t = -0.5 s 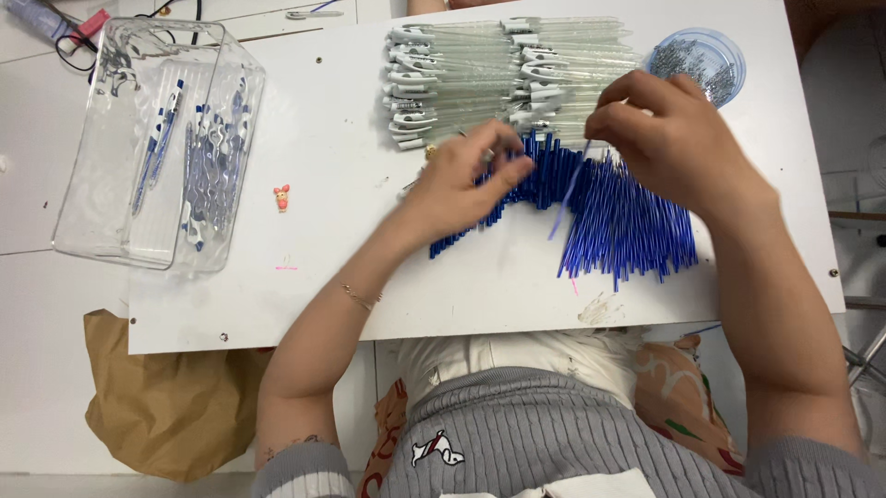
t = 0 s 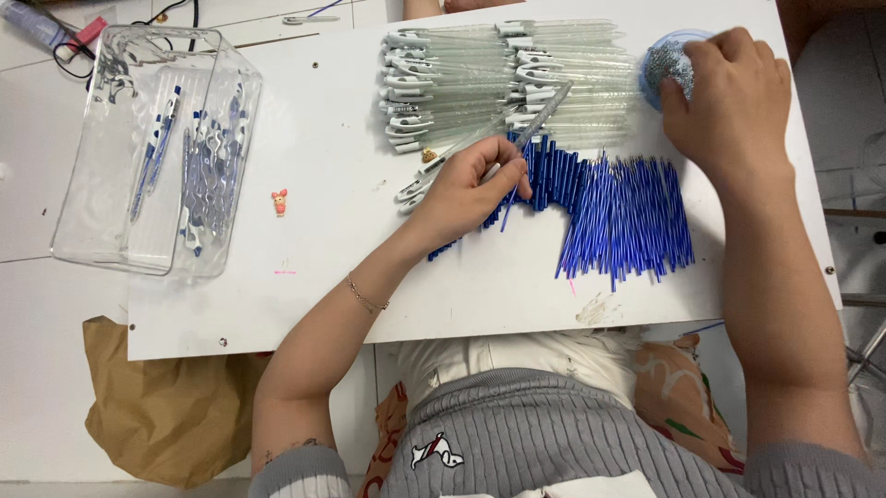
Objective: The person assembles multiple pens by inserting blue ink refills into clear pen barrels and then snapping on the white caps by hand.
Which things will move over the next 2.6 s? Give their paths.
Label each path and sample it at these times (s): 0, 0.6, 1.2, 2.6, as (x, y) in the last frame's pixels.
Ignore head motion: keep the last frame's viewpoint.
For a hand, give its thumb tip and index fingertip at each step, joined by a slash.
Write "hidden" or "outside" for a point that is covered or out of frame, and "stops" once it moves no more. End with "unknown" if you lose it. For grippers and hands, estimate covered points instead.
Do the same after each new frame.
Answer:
blue ink refill: (512, 194) (513, 173) (519, 172) (538, 158)
right hand: (669, 84)/(689, 49) (705, 62)/(700, 65) (721, 47)/(717, 70) (545, 176)/(541, 151)

